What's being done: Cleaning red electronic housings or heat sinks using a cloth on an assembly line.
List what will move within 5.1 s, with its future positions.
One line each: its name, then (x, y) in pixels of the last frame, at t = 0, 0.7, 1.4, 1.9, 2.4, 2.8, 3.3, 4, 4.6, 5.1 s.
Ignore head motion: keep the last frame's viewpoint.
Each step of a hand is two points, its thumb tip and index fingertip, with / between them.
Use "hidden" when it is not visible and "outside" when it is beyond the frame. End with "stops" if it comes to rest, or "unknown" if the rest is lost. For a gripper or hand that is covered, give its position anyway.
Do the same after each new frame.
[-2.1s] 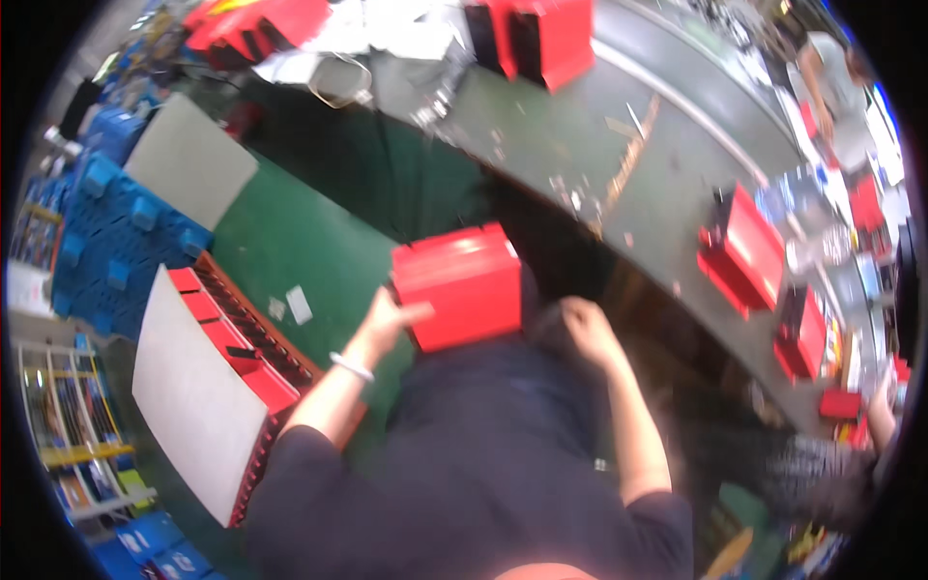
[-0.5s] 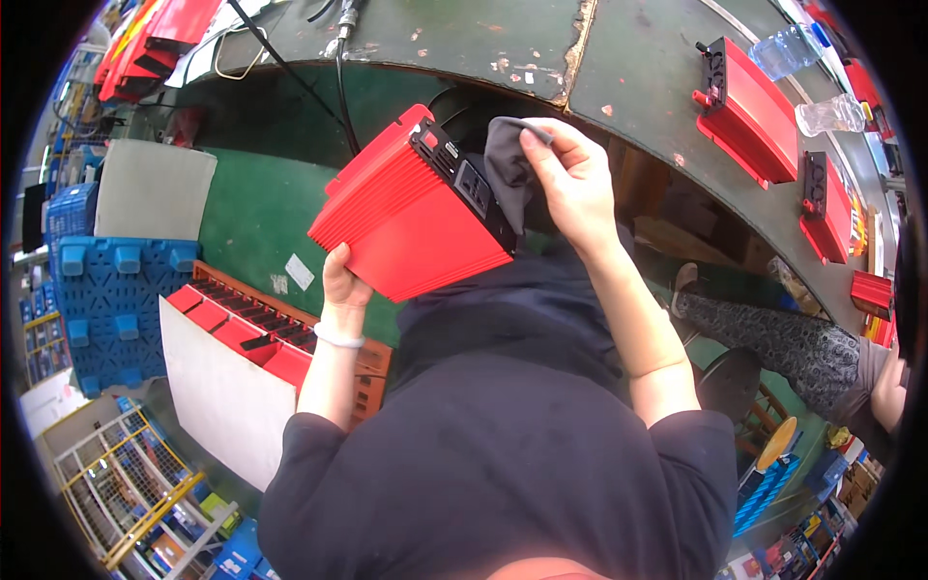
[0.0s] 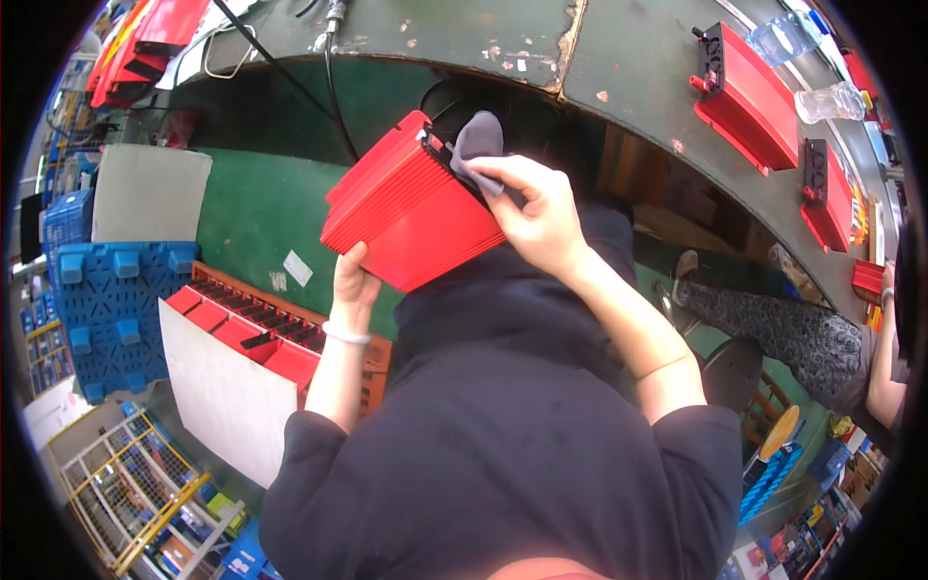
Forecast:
red power inverter housing: (410, 207) (423, 230) (424, 232) hidden hidden hidden hidden hidden hidden (425, 235)
gray cleaning cloth: (477, 149) (501, 201) (503, 209) (505, 210) (506, 210) (509, 213) stops
left hand: (358, 247)/(367, 208) (373, 270)/(381, 224) (373, 269)/(381, 221) unknown
right hand: (488, 186)/(475, 170) (488, 206)/(487, 203) (482, 226)/(484, 216) (484, 227)/(487, 217) (484, 225)/(487, 216) (487, 228)/(490, 218) stops

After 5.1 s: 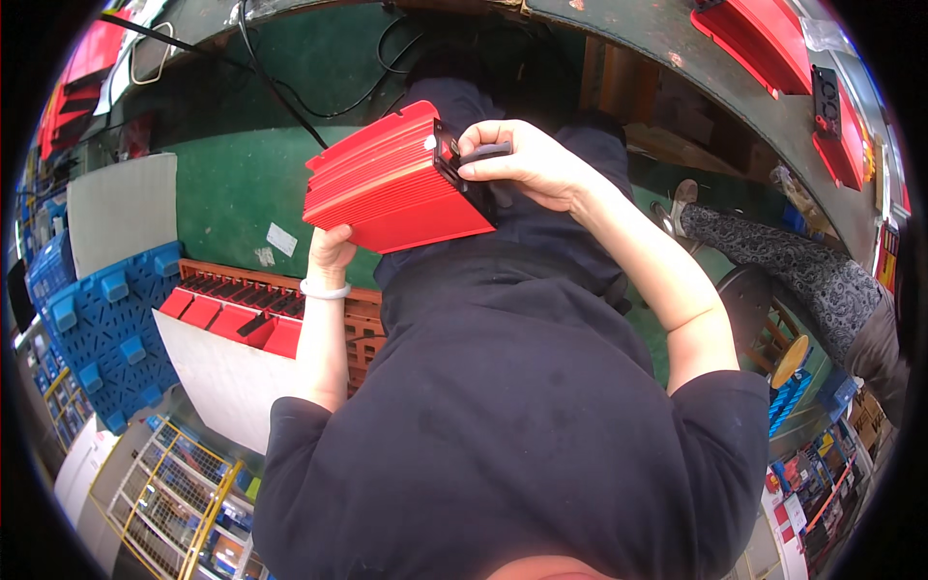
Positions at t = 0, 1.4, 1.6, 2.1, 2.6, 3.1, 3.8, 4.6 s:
gray cleaning cloth: (486, 152) (486, 153) (485, 153) (485, 154) (485, 155) (485, 154) (490, 152) (461, 140)
right hand: (464, 176)/(465, 159) (465, 178)/(466, 159) (463, 175)/(464, 158) (464, 178)/(466, 161) (462, 180)/(464, 162) (459, 179)/(468, 163) (460, 176)/(466, 163) (472, 176)/(447, 162)

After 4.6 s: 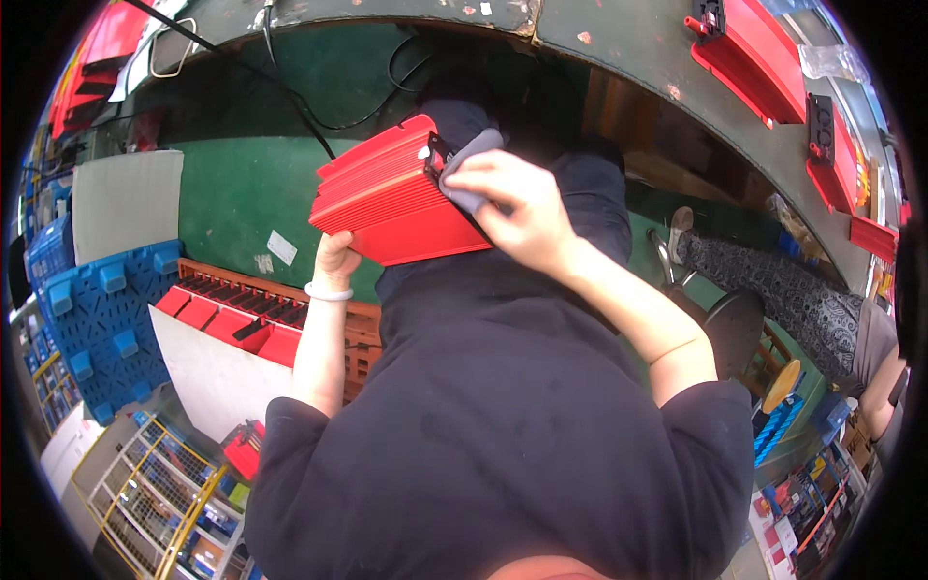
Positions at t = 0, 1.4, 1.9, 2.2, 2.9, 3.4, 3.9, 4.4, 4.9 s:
red power inverter housing: (396, 196) (389, 190) (400, 187) (421, 180) (439, 169) (443, 170) (442, 171) (447, 186) (438, 180)
gray cleaning cloth: (470, 164) (460, 171) (700, 48) hidden hidden hidden hidden (753, 173) (771, 116)
blue-capped plastic bottle: (783, 6) (783, 6) (783, 6) (783, 6) (784, 11) (777, 4) hidden (842, 183) (847, 83)
left hand: (347, 241)/(356, 191) (347, 229)/(350, 191) (407, 239)/(379, 151) (405, 221)/(367, 156) (428, 214)/(392, 148) (437, 207)/(398, 148) (434, 208)/(400, 145) (432, 227)/(403, 158) (418, 223)/(381, 158)
right hand: (478, 198)/(455, 183) (441, 221)/(452, 150) (440, 227)/(431, 151) unknown

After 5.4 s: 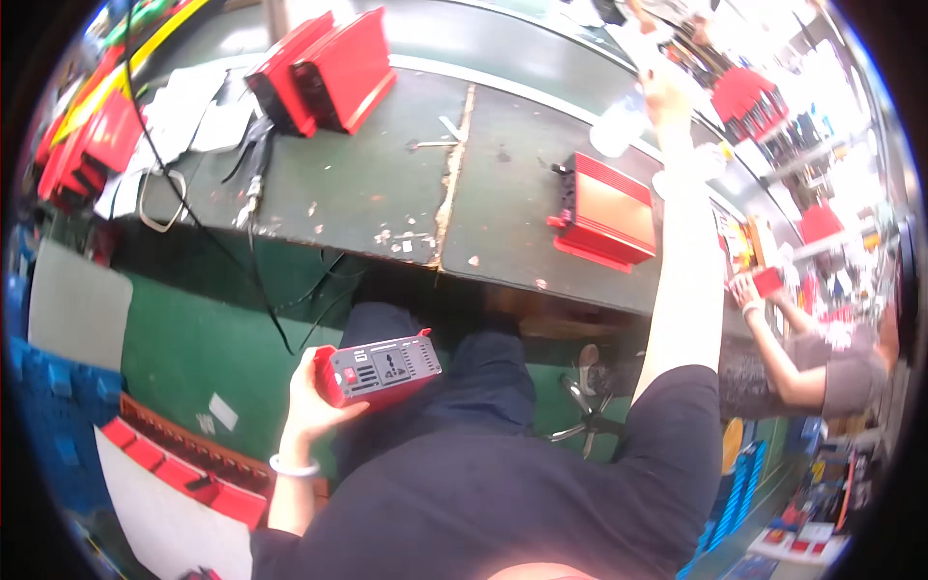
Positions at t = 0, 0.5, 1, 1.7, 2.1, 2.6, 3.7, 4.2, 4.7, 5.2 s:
red power inverter housing: (377, 371) (374, 373) (375, 378) (383, 397) (385, 397) (374, 401) (375, 377) (381, 378) (389, 381) (393, 393)
gray cleaning cloth: (658, 167) (675, 95) (466, 275) (490, 326) (475, 331) (410, 382) (398, 389) (407, 389) (482, 353) (476, 348)
left hand: (366, 405)/(332, 355) (363, 405)/(331, 354) (360, 411)/(326, 354) (371, 424)/(344, 380) (373, 423)/(346, 379) (375, 427)/(349, 377) (385, 408)/(351, 362) (388, 405)/(356, 360) (385, 412)/(355, 364) (386, 417)/(357, 378)
right hand: (635, 69)/(646, 70) (706, 91)/(683, 89) (484, 263)/(449, 262) (479, 332)/(480, 322) (481, 324)/(471, 324) (421, 391)/(417, 377) (426, 409)/(407, 394) (437, 412)/(421, 399) (497, 342)/(480, 329) (487, 358)/(476, 334)

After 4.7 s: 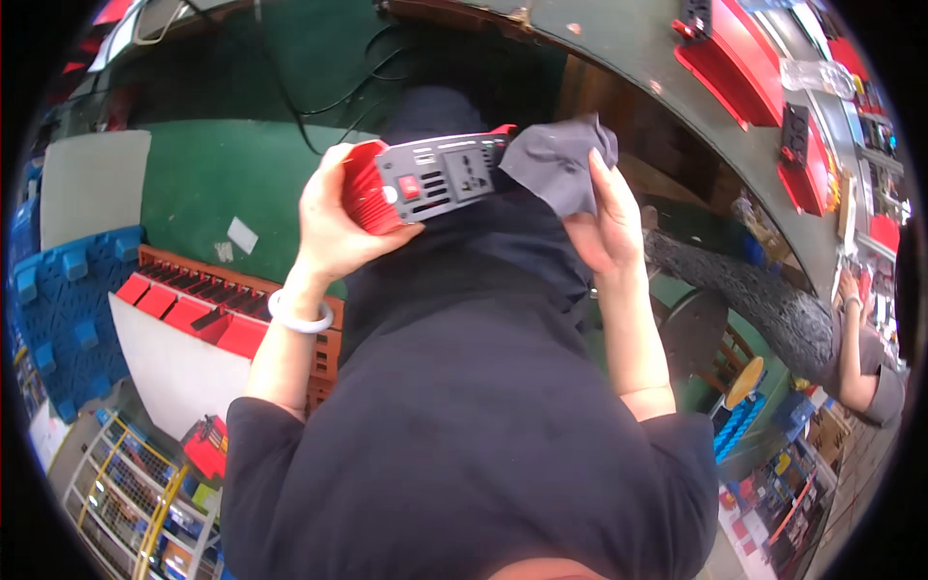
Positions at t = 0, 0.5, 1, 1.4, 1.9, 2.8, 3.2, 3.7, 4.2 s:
red power inverter housing: (423, 178) (427, 195) (429, 191) (434, 195) (420, 202) (418, 211) (420, 211) (419, 198) (415, 219)
gray cleaning cloth: (558, 162) (556, 149) (561, 159) (566, 173) (476, 225) (489, 220) (473, 237) (479, 275) (482, 230)
left hand: (412, 223)/(377, 152) (412, 230)/(377, 170) (414, 229)/(379, 168) (419, 232)/(385, 171) (412, 232)/(375, 175) (425, 236)/(378, 193) (424, 239)/(380, 200) (416, 232)/(372, 186) (416, 241)/(376, 201)
right hand: (583, 150)/(560, 131) (570, 165)/(558, 132) (568, 173)/(559, 143) (552, 185)/(541, 158) (492, 248)/(481, 234) (501, 256)/(488, 236) (489, 266)/(472, 237) (511, 292)/(493, 274) (511, 262)/(479, 237)

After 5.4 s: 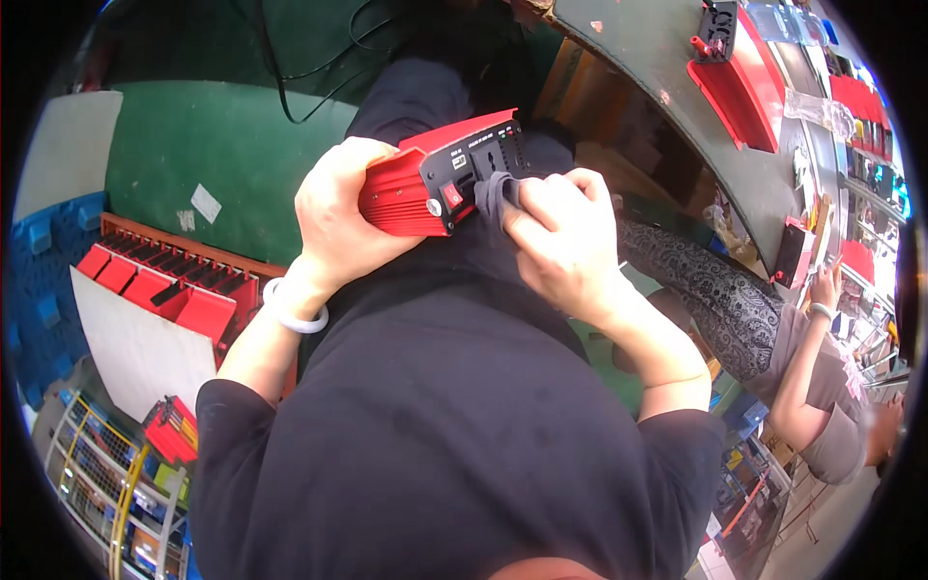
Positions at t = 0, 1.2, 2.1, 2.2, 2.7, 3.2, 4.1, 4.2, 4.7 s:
red power inverter housing: (435, 177) (425, 175) (416, 172) (418, 174) (413, 172) (416, 159) (353, 128) (362, 132) (305, 47)
gray cleaning cloth: (494, 199) (505, 194) (503, 174) (489, 195) (473, 196) (490, 169) (529, 116) (481, 55) (510, 159)
left hand: (426, 204)/(399, 154) (409, 213)/(381, 151) (402, 210)/(376, 153) (406, 208)/(376, 152) (408, 206)/(372, 145) (424, 196)/(387, 138) (254, 117)/(302, 89) (263, 113)/(314, 89) (183, 92)/(236, 39)
right hand: (521, 231)/(501, 208) (515, 219)/(508, 196) (514, 212)/(512, 196) (495, 228)/(495, 212) (484, 236)/(469, 209) (495, 216)/(487, 198) (526, 126)/(519, 97) (493, 80)/(492, 60) (518, 184)/(516, 174)

